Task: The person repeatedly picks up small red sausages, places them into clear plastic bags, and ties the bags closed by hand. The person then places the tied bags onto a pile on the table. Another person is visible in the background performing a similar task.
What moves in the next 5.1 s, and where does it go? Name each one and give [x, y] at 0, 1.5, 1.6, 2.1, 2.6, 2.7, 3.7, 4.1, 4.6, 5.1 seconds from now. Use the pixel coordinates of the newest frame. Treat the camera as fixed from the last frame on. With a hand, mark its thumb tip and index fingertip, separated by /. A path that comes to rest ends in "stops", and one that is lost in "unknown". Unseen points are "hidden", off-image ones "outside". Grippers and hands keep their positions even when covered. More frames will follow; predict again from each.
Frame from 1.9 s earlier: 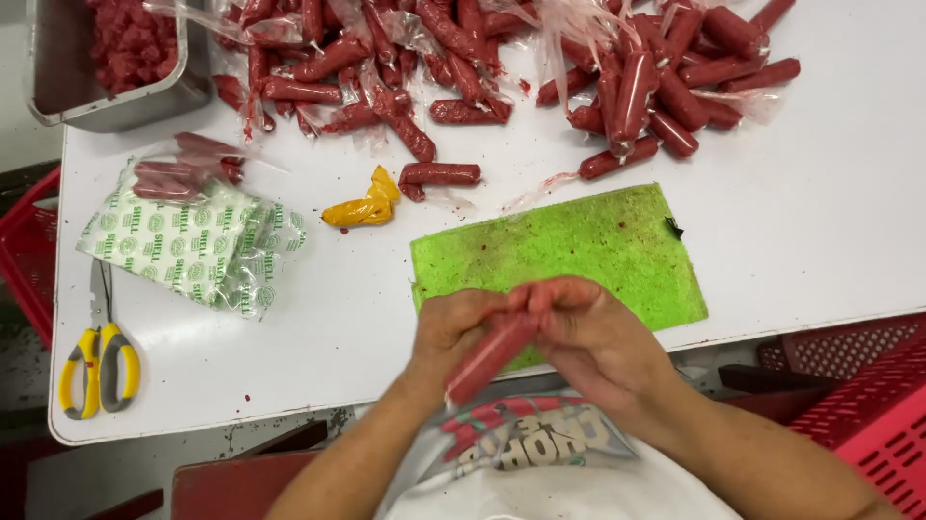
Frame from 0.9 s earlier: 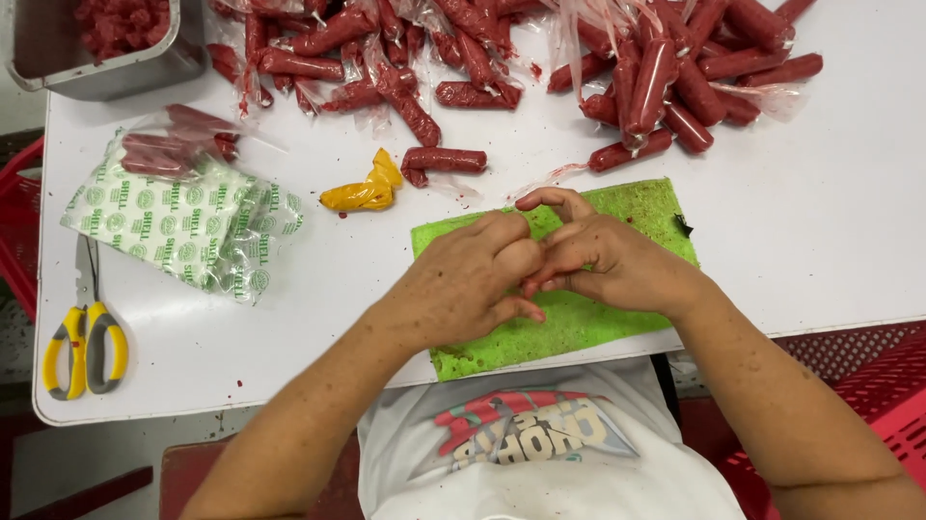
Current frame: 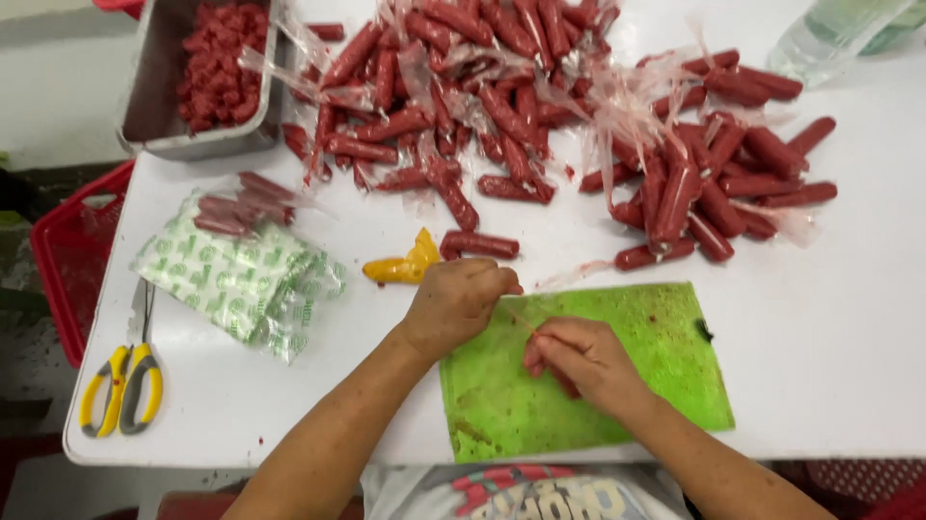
red sausage in clear plastic: hidden [519, 279] [529, 297] [549, 359] [522, 448] [525, 418] [542, 368] [556, 340] [638, 225] [591, 272]
red sausage in clear plastic: [514, 188] [514, 188] [514, 188] [514, 188] [514, 188] [514, 188] [514, 188] [514, 188] [521, 189] [533, 264]
left hand: [494, 283]/[510, 288] [520, 201]/[539, 230] [526, 220]/[537, 266] [518, 428]/[544, 452] [544, 419]/[559, 414] [558, 397]/[571, 408] [562, 389]/[544, 369] [571, 332]/[576, 328] [530, 208]/[531, 190] [526, 290]/[536, 215]
right hand: [539, 338]/[528, 360] [541, 271]/[528, 274] [550, 292]/[539, 319] [518, 431]/[517, 420] [578, 435]/[574, 427] [564, 396]/[563, 390] [551, 372]/[542, 356] [555, 333]/[553, 309] [631, 207]/[630, 199] [568, 276]/[552, 264]

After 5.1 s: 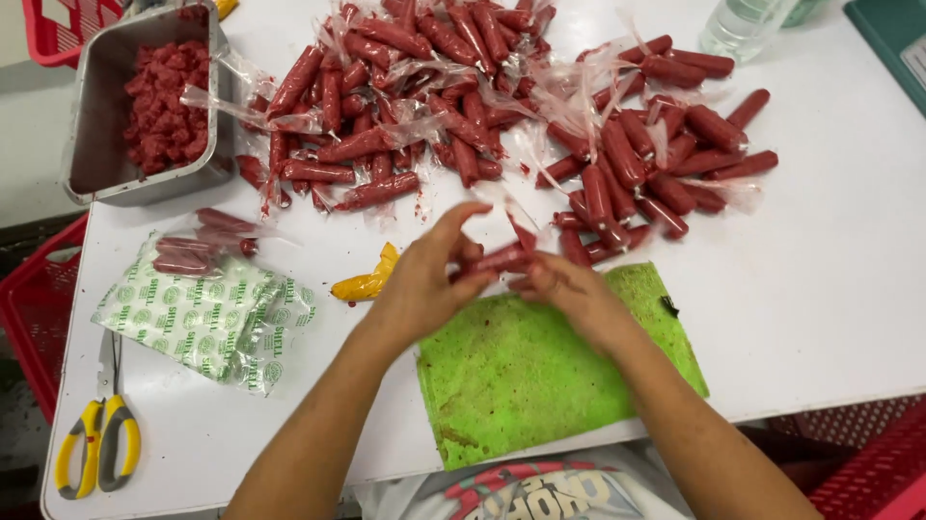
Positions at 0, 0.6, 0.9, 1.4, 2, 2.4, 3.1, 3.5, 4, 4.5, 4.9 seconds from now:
red sausage in clear plastic: [495, 261] [503, 364] [528, 406] [503, 415] [458, 356] [506, 395] [490, 385] [480, 388] [616, 271] hidden hidden
left hand: [490, 287]/[491, 214] [495, 307]/[521, 322] [506, 408]/[497, 436] [496, 493]/[491, 519] [514, 367]/[523, 396] [468, 371]/[465, 373] [495, 399]/[458, 351] [474, 381]/[492, 386] [462, 291]/[468, 253] [529, 334]/[536, 318] [527, 332]/[534, 318]
right hand: [528, 268]/[516, 259] [497, 340]/[484, 363] [528, 386]/[511, 396] [507, 479]/[499, 482] [495, 354]/[493, 352] [503, 397]/[502, 400] [472, 370]/[467, 343] [473, 383]/[461, 355] [580, 226]/[580, 249] [781, 117]/[767, 89] [783, 177]/[791, 150]

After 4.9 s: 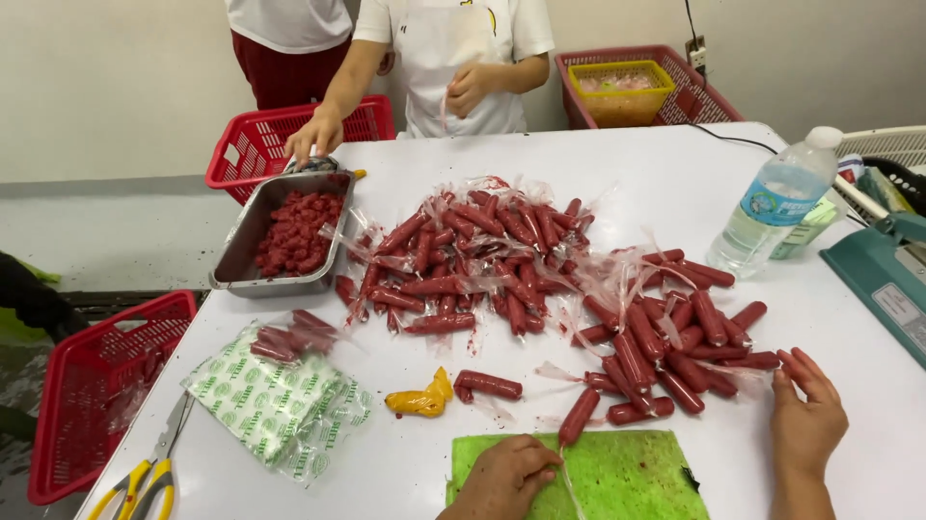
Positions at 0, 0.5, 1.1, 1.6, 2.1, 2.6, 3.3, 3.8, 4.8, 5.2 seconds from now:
red sausage in clear plastic: [434, 286] [434, 286] [434, 286] [434, 286] [435, 282] [554, 458] hidden hidden [537, 449] outside
left hand: [555, 474]/[562, 463] [554, 476]/[560, 466] [553, 473]/[561, 463] [544, 487]/[550, 470] [456, 291]/[451, 287] [547, 487]/[550, 437] [477, 502]/[486, 508] outside [549, 481]/[551, 504] outside
right hand: [781, 377]/[784, 355] [769, 378]/[771, 359] [765, 384]/[761, 361] [815, 379]/[861, 374] unknown

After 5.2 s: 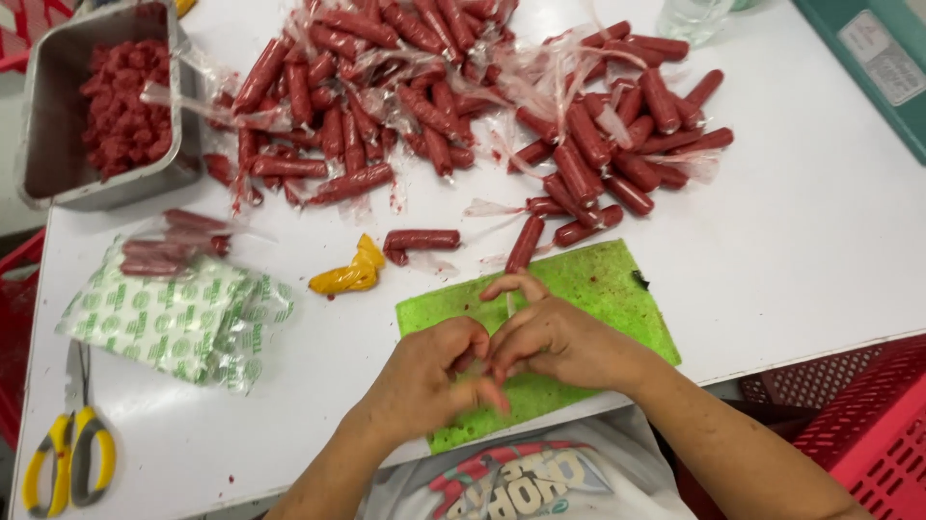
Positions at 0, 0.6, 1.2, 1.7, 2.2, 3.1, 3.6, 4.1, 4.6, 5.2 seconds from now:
red sausage in clear plastic: [524, 244] [524, 244] [524, 244] [524, 244] [521, 228] [597, 221] [613, 219] [620, 178] [609, 177] [609, 177]
red sausage in clear plastic: [499, 361] [502, 342] [500, 350] [543, 372] [651, 62] hidden hidden hidden hidden hidden
bent red sausage in clear plastic: [422, 240] [422, 240] [422, 240] [422, 240] [422, 240] [422, 240] [422, 240] [422, 240] [421, 240] [348, 206]
crumpled yellow wrapper: [349, 274] [349, 274] [349, 274] [316, 279] [290, 264] stops
pile of tied red sausages: [619, 127] [619, 127] [619, 127] [619, 127] [611, 127] [654, 113] [666, 109] stops
left hand: [493, 384]/[480, 367] [512, 375]/[489, 332] [480, 347]/[500, 351] [400, 282]/[405, 281] [527, 243]/[523, 201] [661, 112]/[615, 72] [622, 235]/[636, 191] [618, 183]/[622, 151] [449, 242]/[447, 228] [489, 113]/[493, 72]
right hand: [497, 374]/[493, 379] [500, 336]/[504, 312] [478, 346]/[461, 315] [523, 330]/[505, 351] [626, 78]/[643, 26] [658, 145]/[692, 77] [699, 126]/[718, 85] stops

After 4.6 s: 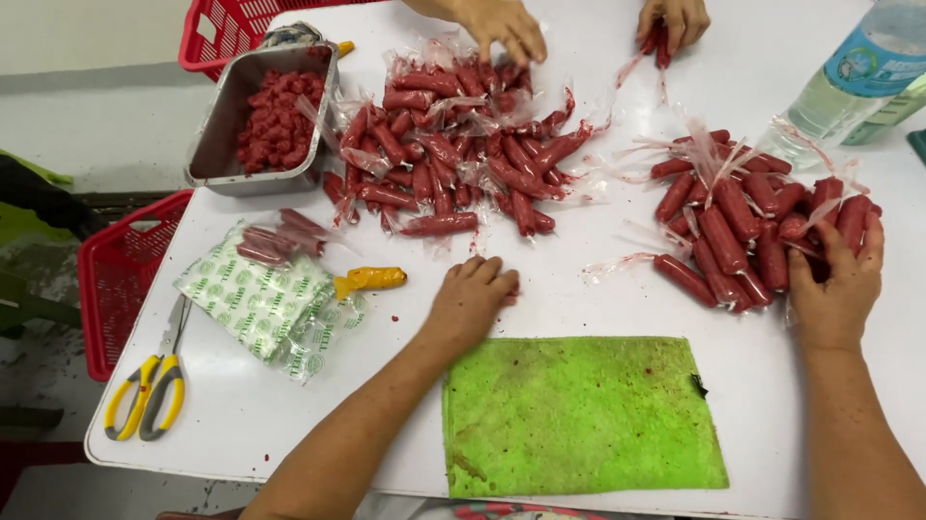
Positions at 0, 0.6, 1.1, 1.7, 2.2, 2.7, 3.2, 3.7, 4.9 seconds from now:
bent red sausage in clear plastic: [489, 290] [430, 246] stops
bunch of tied red sausages: hidden hidden hidden [885, 246] [855, 207] [805, 359] [648, 346] [666, 333] [646, 320]
left hand: [515, 299]/[516, 285] [580, 193]/[593, 159] [574, 170]/[569, 163] [556, 300]/[563, 264] [532, 378]/[543, 365] [733, 383]/[696, 319] [663, 347]/[672, 319] [660, 324]/[658, 305] [626, 310]/[655, 284]
right hand: [795, 252]/[817, 223] [793, 251]/[821, 218] [849, 248]/[857, 230] [874, 232]/[905, 220] [847, 239]/[834, 210] [769, 371]/[781, 335] [809, 214]/[827, 232] [674, 348]/[701, 291] [811, 277]/[826, 273]

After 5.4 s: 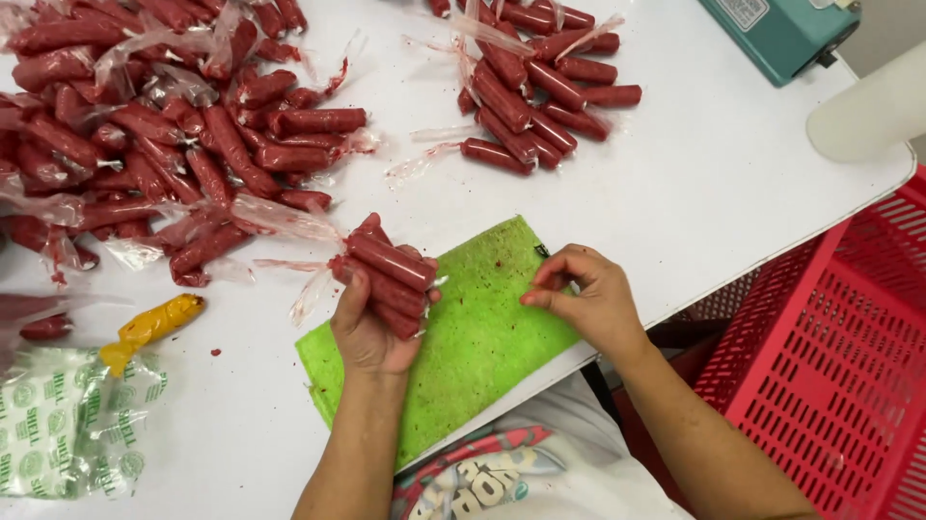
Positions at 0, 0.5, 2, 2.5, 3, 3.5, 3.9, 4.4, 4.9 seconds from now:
red sausage in clear plastic: [496, 155] [496, 155] [496, 155] [496, 155] [496, 155] [496, 155] [496, 155] [470, 171] [546, 206]
bunch of tied red sausages: [385, 274] [381, 270] [431, 273] [596, 229] [727, 68] [717, 96] stops
red sausage in clear plastic: hidden hidden [563, 246] [625, 245] hidden hidden hidden hidden hidden
bunch of tied red sausages: hidden hidden hidden [520, 56] [520, 56] [516, 55] [446, 128] [418, 184] [524, 188]
left hand: [354, 272]/[383, 235] [350, 254]/[381, 231] [408, 252]/[415, 219] [653, 267]/[611, 203] [666, 269]/[658, 196] [552, 95]/[482, 35] [456, 132]/[430, 68] [426, 207]/[373, 114] [540, 228]/[503, 138]
right hand: [521, 301]/[533, 282] [547, 355]/[537, 316] [542, 243]/[538, 197] [576, 249]/[590, 194] [719, 97]/[758, 22] [595, 139]/[592, 109] [530, 164]/[541, 121] [484, 192]/[483, 154] [520, 207]/[502, 192]

